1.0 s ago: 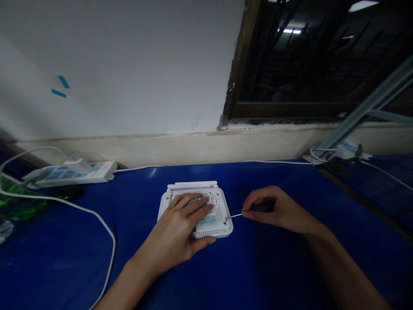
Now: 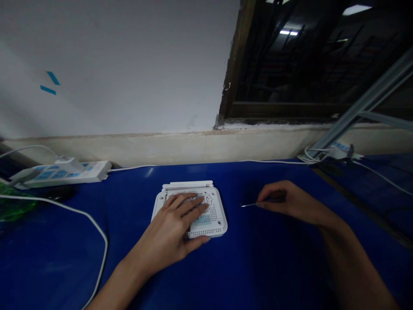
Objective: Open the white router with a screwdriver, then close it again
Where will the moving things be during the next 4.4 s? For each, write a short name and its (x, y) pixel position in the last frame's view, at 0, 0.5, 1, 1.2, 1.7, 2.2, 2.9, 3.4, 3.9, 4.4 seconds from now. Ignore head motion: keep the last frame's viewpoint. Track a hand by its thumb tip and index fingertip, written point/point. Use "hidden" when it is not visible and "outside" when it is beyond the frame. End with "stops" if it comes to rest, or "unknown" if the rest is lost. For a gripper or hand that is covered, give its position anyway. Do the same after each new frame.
white router: (190, 210) (190, 210) (190, 212) (187, 207) (184, 201) stops
small dark-handled screwdriver: (263, 201) (262, 201) (260, 197) (257, 195) (240, 199) (236, 201) (236, 202) (234, 202) (231, 207) (230, 208)
left hand: (206, 237)/(211, 206) (207, 237)/(211, 206) (191, 241)/(202, 204) (191, 211)/(194, 190) (190, 234)/(190, 188) (193, 238)/(192, 189) (200, 222)/(199, 192) (200, 206)/(207, 204) (202, 213)/(204, 191) (203, 212)/(203, 188)
right hand: (257, 204)/(257, 206) (256, 202)/(257, 203) (254, 198)/(255, 199) (250, 195)/(251, 195) (231, 200)/(232, 201) (229, 202)/(230, 204) (227, 203)/(229, 204) (229, 203)/(231, 204) (224, 207)/(225, 209) (223, 209)/(223, 210)

